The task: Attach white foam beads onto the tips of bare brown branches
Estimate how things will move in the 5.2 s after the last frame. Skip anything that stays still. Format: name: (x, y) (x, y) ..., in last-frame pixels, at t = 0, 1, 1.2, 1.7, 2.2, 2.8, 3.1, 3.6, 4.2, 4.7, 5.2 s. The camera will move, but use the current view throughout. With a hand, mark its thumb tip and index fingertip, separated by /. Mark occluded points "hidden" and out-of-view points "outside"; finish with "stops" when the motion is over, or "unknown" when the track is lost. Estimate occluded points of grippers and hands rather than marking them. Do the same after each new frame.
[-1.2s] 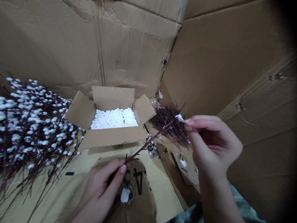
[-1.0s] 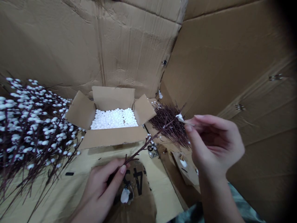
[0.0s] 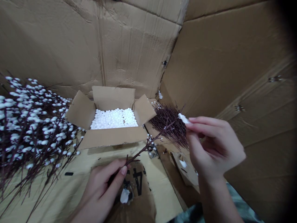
bare brown branch: (148, 146) (135, 142) (134, 130) (135, 132) (150, 130) (160, 131) (162, 131) (168, 130) (176, 124) (175, 124) (173, 124)
small white glue applicator stick: (184, 120) (145, 169) (140, 176) (136, 181) stops
open cardboard box of foam beads: (114, 118) (114, 118) (114, 118) (114, 118) (114, 118) (114, 118) (114, 118) (117, 119) (118, 127) stops
left hand: (128, 168)/(131, 175) (123, 160)/(127, 162) (119, 158)/(123, 157) (118, 159)/(120, 162) (125, 162)/(131, 170) (117, 133)/(119, 133) (116, 114)/(116, 114) (116, 119)/(113, 115) (120, 123)/(115, 115) (124, 123)/(117, 112) (128, 128)/(119, 117)

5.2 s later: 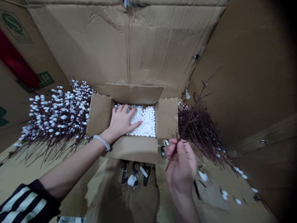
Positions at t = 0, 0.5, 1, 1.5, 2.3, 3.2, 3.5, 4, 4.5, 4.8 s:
bare brown branch: (187, 124) (182, 126) (180, 129) (176, 126) (175, 126) (158, 123) (152, 123) stops
open cardboard box of foam beads: (134, 121) (134, 120) (134, 117) (135, 113) stops
white foam bead: hidden hidden hidden hidden hidden (149, 137) (148, 139) (149, 141) (149, 143) (150, 144)
left hand: (142, 122)/(136, 112) (144, 122)/(140, 114) (140, 116)/(140, 116) (140, 113)/(140, 115) (130, 118)/(133, 118) (149, 139)/(149, 133) (149, 140)/(150, 137) (149, 141)/(150, 139) (151, 144)/(152, 141) (151, 144)/(152, 141)
right hand: (181, 139)/(172, 143) (178, 140)/(169, 142) (177, 139)/(169, 142) (173, 138)/(166, 142) (171, 138)/(166, 145) (159, 147)/(154, 162) (157, 147)/(153, 165) (154, 147)/(146, 158) stops

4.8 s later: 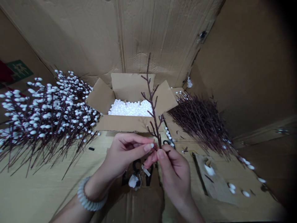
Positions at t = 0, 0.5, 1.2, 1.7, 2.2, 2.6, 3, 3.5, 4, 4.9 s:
bare brown branch: (154, 116) (155, 117) (155, 114) (169, 111) (171, 114) (167, 123) (161, 125) (163, 125) (155, 129) (150, 131)
white foam bead: (152, 146) (154, 147) (155, 145) (162, 142) (163, 144) (167, 152) (163, 155) (165, 157) (161, 162) (159, 163)
white foam bead: hidden hidden hidden hidden hidden (143, 128) (149, 142) (151, 148) (149, 147) (148, 151)
left hand: (154, 146)/(156, 143) (154, 148)/(159, 144) (154, 150)/(160, 146) (126, 107)/(127, 106) (124, 111)/(126, 111) (142, 128)/(142, 128) (147, 145)/(152, 144) (150, 151)/(155, 152) (146, 149)/(154, 146) (147, 152)/(154, 151)
right hand: (157, 149)/(150, 164) (158, 148)/(151, 164) (157, 146)/(151, 148) (167, 143)/(162, 145) (167, 142)/(161, 149) (168, 144)/(163, 157) (165, 145)/(159, 158) (168, 147)/(160, 161) (162, 151)/(155, 166) (160, 152)/(154, 167)

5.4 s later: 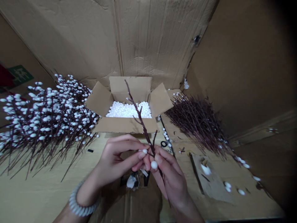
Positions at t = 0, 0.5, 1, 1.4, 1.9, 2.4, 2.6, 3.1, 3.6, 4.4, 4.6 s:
bare brown branch: (145, 132) (145, 132) (145, 131) (143, 132) (143, 134) (145, 132) (147, 129) (149, 129) (151, 137) (160, 138) (158, 139)
white foam bead: (154, 165) (154, 165) (154, 165) (153, 165) (151, 165) (151, 164) (148, 160) (150, 158) (145, 165) (157, 165) (157, 166)
white foam bead: (145, 151) (145, 152) (145, 154) (145, 154) (145, 154) (145, 153) (139, 147) (141, 147) (139, 144) stops
left hand: (144, 153)/(150, 152) (144, 154)/(151, 154) (145, 157)/(153, 155) (144, 157)/(151, 157) (144, 157)/(151, 157) (143, 154)/(150, 155) (141, 150)/(146, 146) (142, 150)/(147, 146) (139, 145)/(139, 141) stops
right hand: (155, 153)/(150, 169) (155, 153)/(146, 162) (155, 153)/(150, 168) (153, 154)/(151, 170) (152, 154)/(148, 169) (153, 152)/(150, 153) (149, 151)/(150, 142) (152, 150)/(150, 146) (149, 153)/(144, 152) (159, 148)/(152, 164) (157, 150)/(152, 169)

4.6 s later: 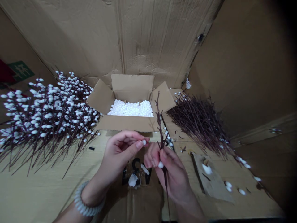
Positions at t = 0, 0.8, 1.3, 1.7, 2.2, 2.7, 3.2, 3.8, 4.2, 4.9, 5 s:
bare brown branch: (161, 138) (151, 137) (150, 137) (154, 139) (158, 134) (161, 133) (161, 134) (162, 136) (162, 136) (152, 128) (153, 126)
white foam bead: (161, 165) (155, 171) (155, 173) (153, 169) (154, 166) (154, 166) (152, 166) (152, 165) (152, 164) (156, 148) (156, 146)
white foam bead: (144, 142) (146, 146) (146, 147) (146, 145) (147, 146) (147, 146) (148, 147) (149, 148) (149, 149) (146, 145) (147, 148)
left hand: (143, 142)/(143, 139) (146, 146)/(146, 145) (146, 145)/(149, 144) (147, 144)/(148, 143) (147, 147)/(148, 145) (147, 147)/(148, 146) (148, 148)/(148, 147) (149, 149)/(148, 148) (151, 150)/(149, 149) (147, 146)/(145, 142) (150, 150)/(148, 143)
right hand: (161, 149)/(156, 167) (152, 156)/(150, 173) (152, 157)/(149, 175) (149, 154)/(147, 171) (149, 152)/(147, 168) (150, 152)/(147, 169) (149, 154)/(147, 169) (150, 152)/(147, 168) (150, 151)/(146, 167) (146, 148)/(149, 141) (150, 147)/(148, 143)

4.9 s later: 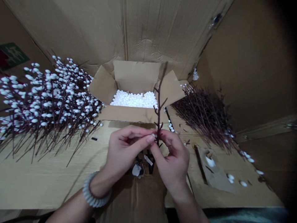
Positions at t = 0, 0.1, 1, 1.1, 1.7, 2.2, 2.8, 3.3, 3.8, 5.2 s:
bare brown branch: (159, 120) (159, 117) (180, 97) (181, 84) (150, 92) (146, 95) (148, 96) (147, 96) (145, 97) (143, 98)
white foam bead: (162, 140) (163, 138) (190, 115) (190, 100) (160, 101) (156, 107) (158, 110) (158, 110) (156, 112) (156, 112)
white foam bead: (154, 136) (154, 139) (172, 129) (170, 115) (149, 115) (147, 120) (148, 122) (148, 123) hidden hidden
white foam bead: hidden hidden hidden hidden (135, 100) (137, 104) (139, 107) (140, 107) (140, 108) (138, 114)
left hand: (155, 138)/(153, 133) (157, 142)/(156, 134) (129, 103)/(132, 102) (128, 102)/(131, 101) (138, 104)/(138, 97) (139, 107)/(137, 101) (142, 109)/(140, 105) (141, 110)/(140, 105) (142, 111)/(141, 106) (135, 105)/(129, 101)
right hand: (152, 140)/(155, 133) (156, 139)/(154, 135) (174, 112)/(171, 119) (172, 99)/(170, 106) (147, 102)/(145, 105) (144, 107)/(143, 109) (144, 108)/(146, 114) (144, 109)/(147, 116) (143, 109)/(146, 118) (140, 113)/(145, 117)

